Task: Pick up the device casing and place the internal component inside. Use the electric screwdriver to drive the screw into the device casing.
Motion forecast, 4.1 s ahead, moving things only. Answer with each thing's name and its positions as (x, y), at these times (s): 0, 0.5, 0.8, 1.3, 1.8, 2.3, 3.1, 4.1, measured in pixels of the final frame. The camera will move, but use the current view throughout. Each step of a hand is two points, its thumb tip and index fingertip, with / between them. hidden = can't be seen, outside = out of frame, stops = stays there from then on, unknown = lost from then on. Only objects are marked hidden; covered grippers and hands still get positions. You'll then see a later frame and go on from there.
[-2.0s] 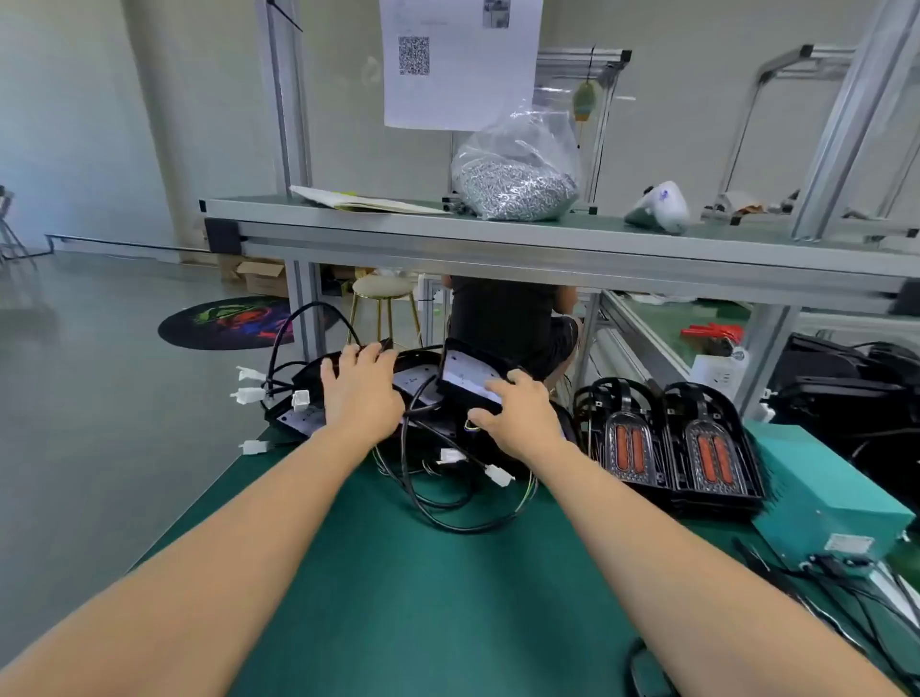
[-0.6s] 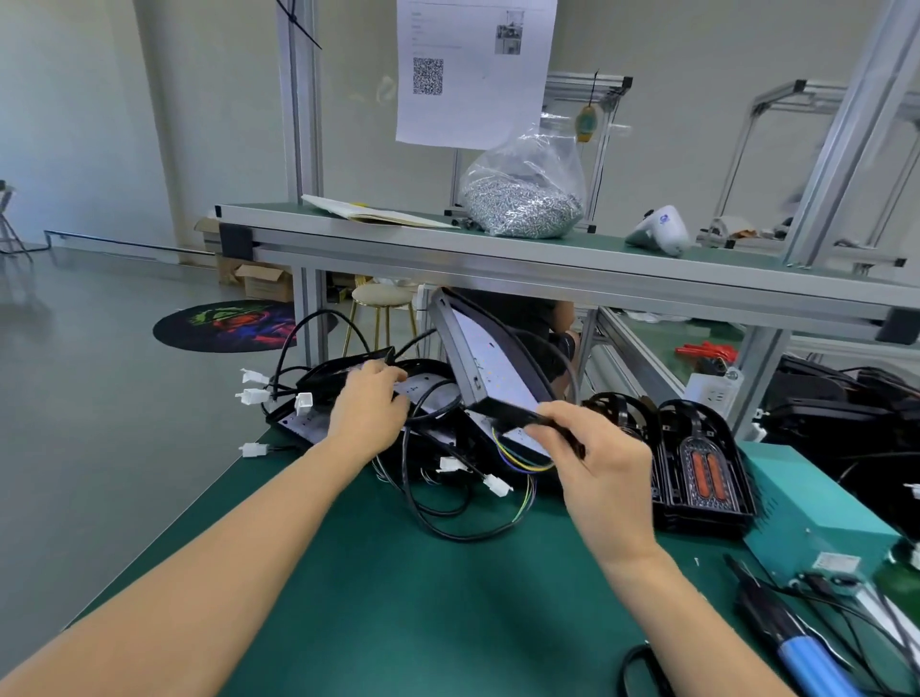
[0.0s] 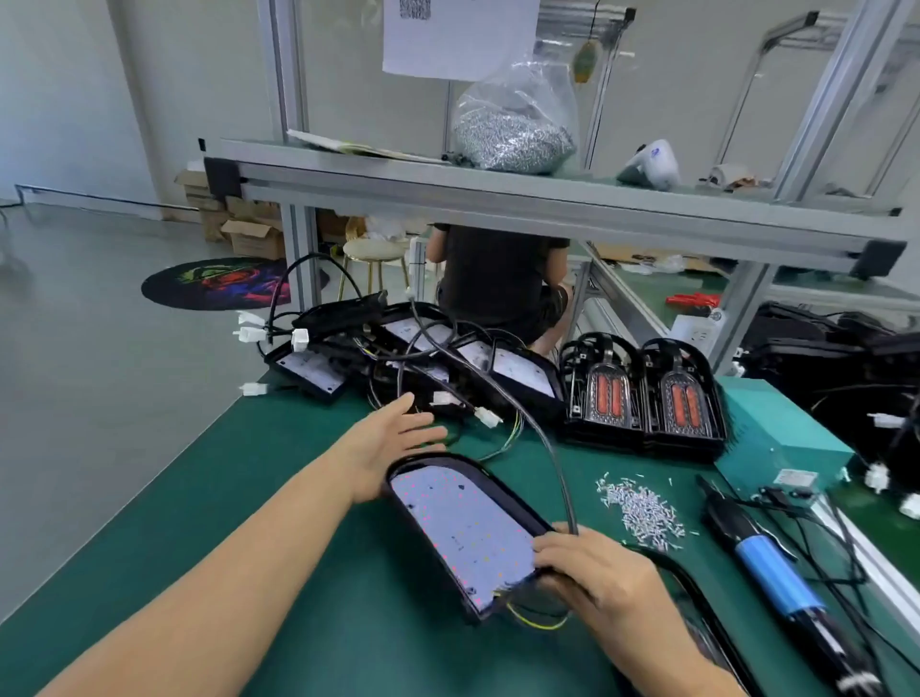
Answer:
black lamp casing with white LED board and cable: (467, 532) (449, 575) (420, 559) (430, 555) (426, 546) (448, 554) (490, 577) (481, 567)
black insert frame with two orange strips: (697, 625) (697, 625) (697, 625) (672, 652) (444, 564) (459, 573) (501, 580) (495, 571)
left hand: (415, 396)/(439, 423) (413, 544)/(430, 530) (383, 537)/(398, 522) (358, 484)/(404, 485) (373, 477)/(445, 472) (398, 484)/(456, 492) (469, 498)/(485, 476) (606, 526)/(628, 539)
right hand: (540, 558)/(535, 561) (515, 628)/(507, 604) (594, 641)/(627, 529) (628, 687)/(684, 549) (428, 617)/(478, 448) (433, 638)/(480, 493) (666, 527)/(674, 491) (754, 583)/(787, 577)

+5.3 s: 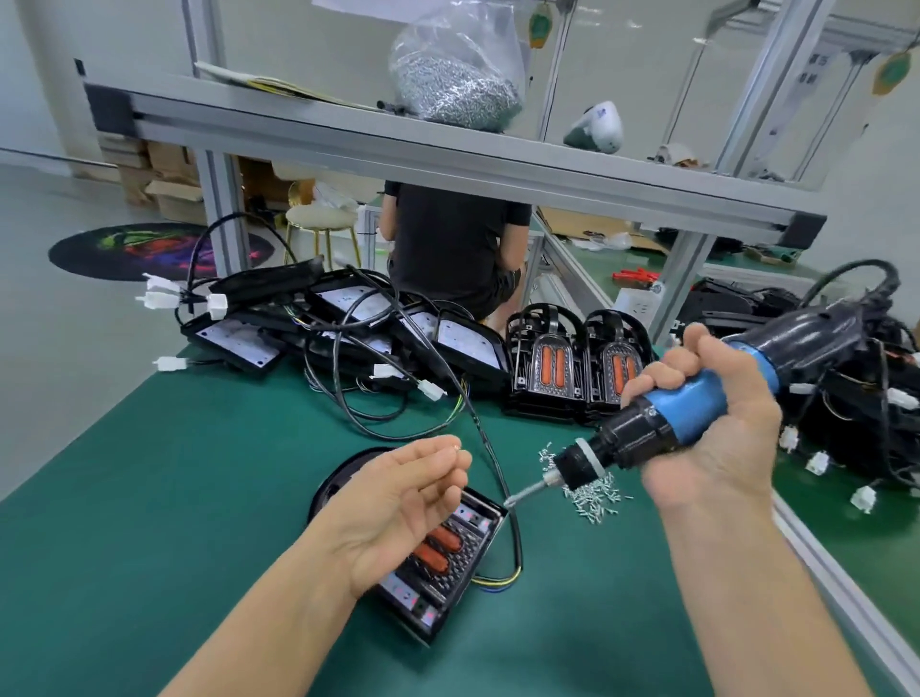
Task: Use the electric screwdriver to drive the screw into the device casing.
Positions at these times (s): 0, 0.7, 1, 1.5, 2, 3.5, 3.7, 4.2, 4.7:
black lamp casing with white LED board and cable: (420, 553) (420, 553) (420, 553) (420, 553) (420, 553) (423, 514) (426, 515) (426, 514) (420, 508)
black insert frame with two orange strips: (434, 550) (434, 550) (434, 550) (434, 550) (434, 550) (430, 518) (432, 517) (434, 517) (425, 513)
blue and black electric screwdriver: (704, 400) (625, 384) (617, 389) (566, 390) (519, 399) (431, 377) (438, 381) (416, 384) (526, 410)
small silver screw: hidden (442, 460) (435, 454) (405, 445) (390, 465) (391, 465) (394, 465) hidden hidden
left hand: (457, 460)/(463, 447) (442, 472)/(451, 457) (435, 466)/(445, 455) (403, 457)/(411, 446) (333, 470)/(321, 436) (360, 479)/(360, 456) (359, 480)/(361, 459) (358, 481)/(359, 459) (343, 478)/(346, 454)
right hand: (693, 342)/(692, 333) (630, 330)/(656, 325) (621, 337)/(648, 327) (564, 359)/(601, 315) (524, 370)/(563, 340) (448, 359)/(475, 344) (451, 360)/(477, 358) (432, 378)/(459, 365) (520, 377)/(562, 348)

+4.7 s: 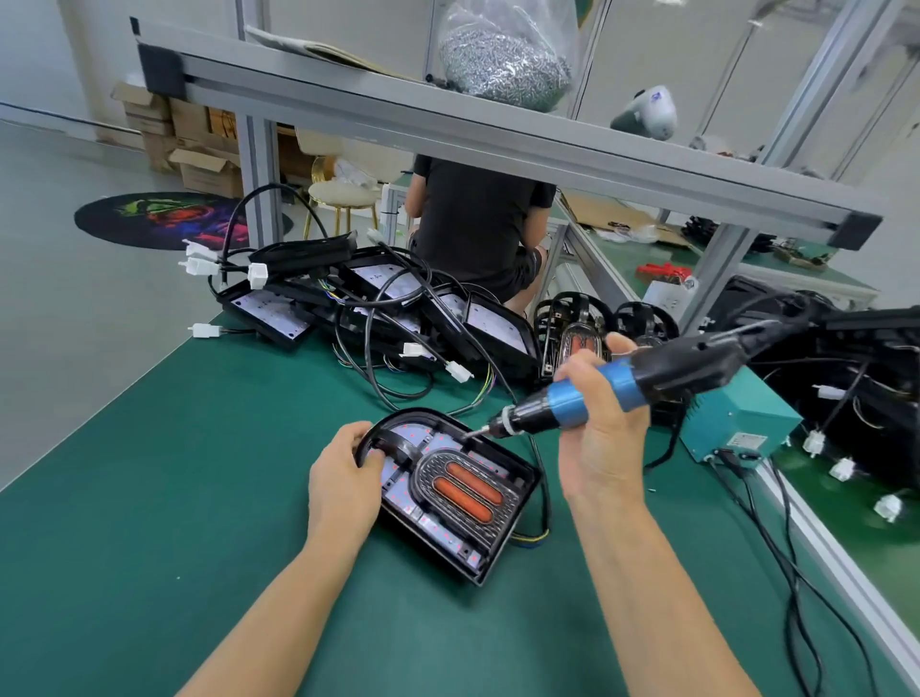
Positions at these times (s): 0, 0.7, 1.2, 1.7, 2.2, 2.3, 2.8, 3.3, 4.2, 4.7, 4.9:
black insert frame with two orange strips: (463, 490) (513, 495) stops
blue and black electric screwdriver: (597, 392) (822, 478) (865, 499) (860, 495) (833, 446) (815, 432) (838, 453) (829, 450) (886, 494) (834, 463) (770, 434)
small silver screw: hidden hidden hidden hidden hidden hidden (607, 438) (681, 630) hidden hidden (540, 452)
left hand: (374, 452)/(377, 429) (586, 461)/(601, 459) (597, 489)/(600, 499) (622, 475)/(625, 481) (570, 428)/(573, 414) (567, 433)/(568, 419) (587, 438)/(600, 442) (604, 491)/(621, 494) (684, 587)/(682, 588) (572, 470)/(582, 451) (537, 468)/(540, 454)
right hand: (564, 362)/(607, 336) (784, 434)/(851, 426) (832, 453)/(893, 445) (824, 447)/(891, 443) (797, 400)/(859, 393) (777, 387)/(840, 381) (805, 406)/(864, 402) (797, 405)/(858, 402) (851, 445)/(917, 443) (796, 413)/(857, 410) (735, 391)/(787, 380)

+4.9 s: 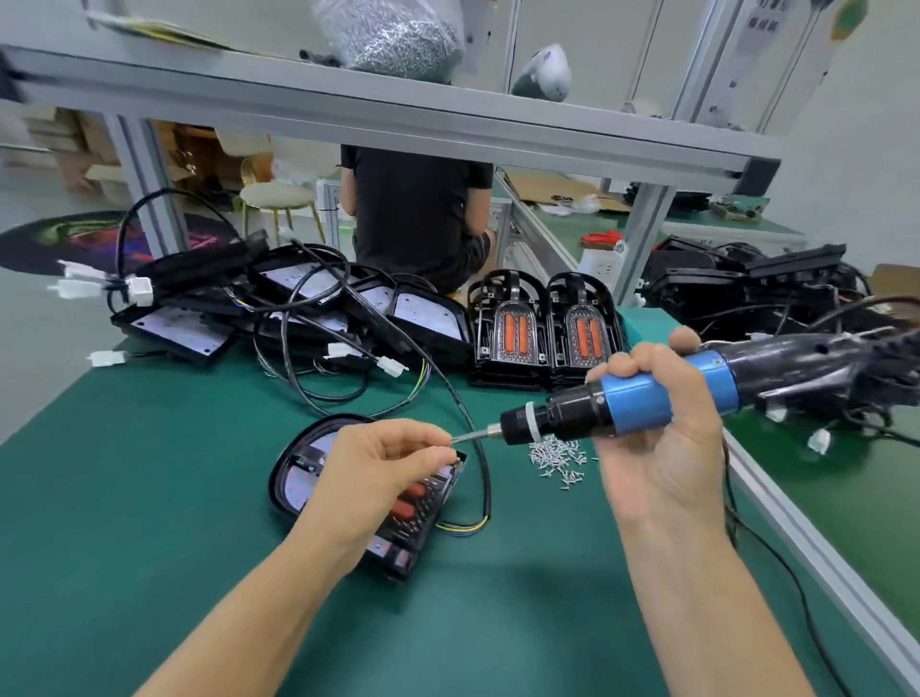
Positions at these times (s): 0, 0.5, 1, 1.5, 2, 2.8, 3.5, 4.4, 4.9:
blue and black electric screwdriver: (668, 391) (606, 382) (562, 391) (547, 394) (711, 409) (760, 440) (777, 425) (564, 401) (406, 405)
small silver screw: (451, 441) (418, 443) (423, 461) (420, 461) hidden hidden hidden hidden hidden
small silver screw: hidden hidden hidden hidden hidden (556, 451) (554, 442) (377, 484) (270, 505)
left hand: (456, 458)/(456, 443) (418, 457)/(424, 447) (407, 453)/(418, 462) (408, 453)/(418, 462) (522, 419)/(521, 423) (546, 452)/(558, 455) (548, 444)/(559, 444) (272, 470)/(281, 478) (278, 495)/(284, 505)
right hand: (631, 351)/(679, 333) (566, 347)/(608, 325) (525, 368)/(562, 344) (509, 373)/(544, 363) (685, 366)/(726, 352) (726, 395)/(770, 392) (737, 379)/(788, 371) (524, 369)/(564, 343) (369, 382)/(400, 345)

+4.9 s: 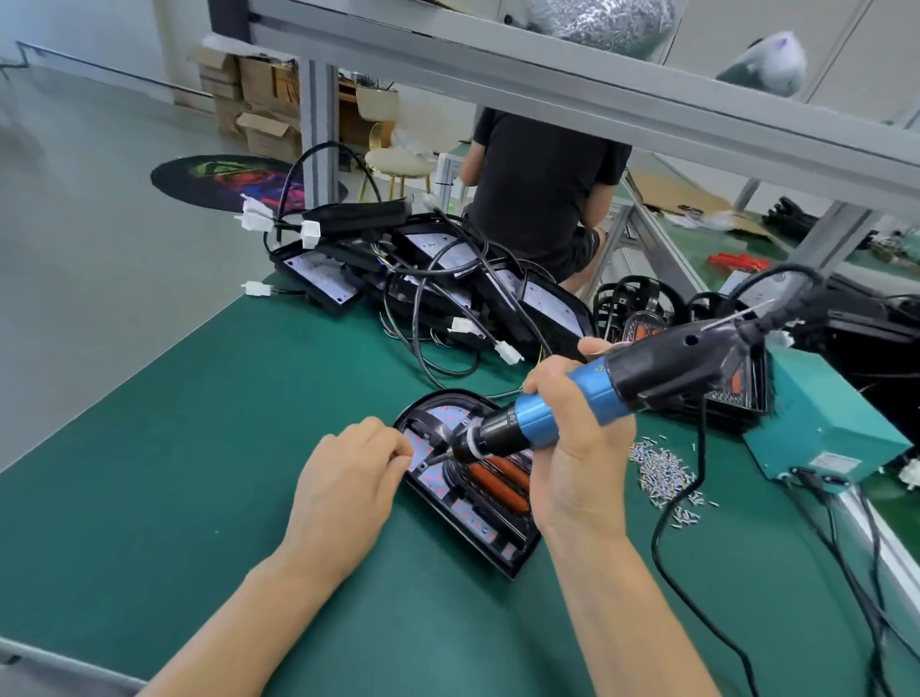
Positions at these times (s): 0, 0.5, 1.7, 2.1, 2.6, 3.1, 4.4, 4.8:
blue and black electric screwdriver: (571, 402) (521, 403) outside outside outside outside hidden hidden
small silver screw: hidden hidden hidden hidden (671, 495) (668, 492) (512, 560) (497, 556)
left hand: (400, 454)/(403, 465) (395, 454)/(400, 466) (682, 497)/(686, 510) (647, 488)/(652, 506) (658, 487)/(672, 493) (655, 489)/(673, 497) (427, 529)/(442, 480) (423, 516)/(448, 486)
right hand: (533, 369)/(580, 339) (506, 372)/(542, 362) outside (906, 502)/outside (918, 491)/outside (894, 480)/outside (656, 451)/(716, 415) (619, 448)/(667, 412)

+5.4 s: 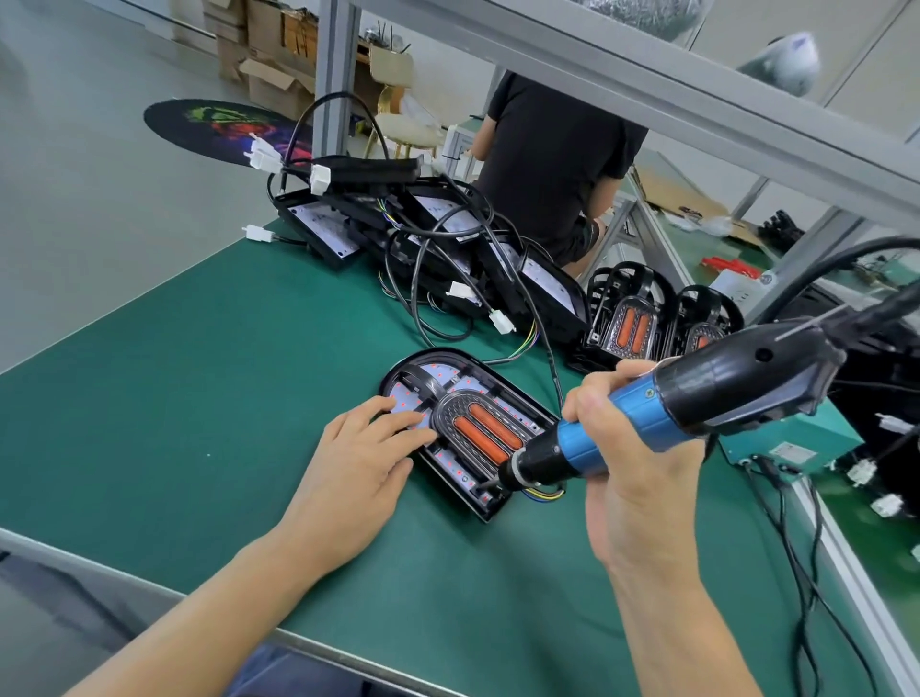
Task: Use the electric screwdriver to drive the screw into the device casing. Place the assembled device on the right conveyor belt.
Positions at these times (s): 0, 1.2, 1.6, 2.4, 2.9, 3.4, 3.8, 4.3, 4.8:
black lamp casing with white LED board and cable: (469, 428) (469, 428) (469, 428) (469, 428) (469, 428) (485, 432) (488, 433) (537, 456) (574, 432)
black insert frame with two orange strips: (482, 431) (482, 431) (482, 431) (482, 431) (482, 431) (496, 436) (493, 439) (543, 472) (579, 452)
blue and black electric screwdriver: hidden (896, 524) (804, 561) (788, 538) stops
left hand: (402, 458)/(434, 432) (390, 441)/(393, 397) (389, 444)/(393, 403) (394, 445)/(396, 404) (396, 424)/(368, 387) (431, 402)/(379, 351) (426, 400)/(396, 357) (454, 324)/(471, 262) (467, 237)/(483, 243)
right hand: (567, 397)/(609, 388) (788, 473)/(828, 485) (712, 503)/(763, 523) (668, 434)/(716, 462) (535, 351)/(563, 343) (484, 366)/(496, 350) (499, 406)/(511, 358) (557, 409)/(546, 391) (601, 392)/(593, 359)

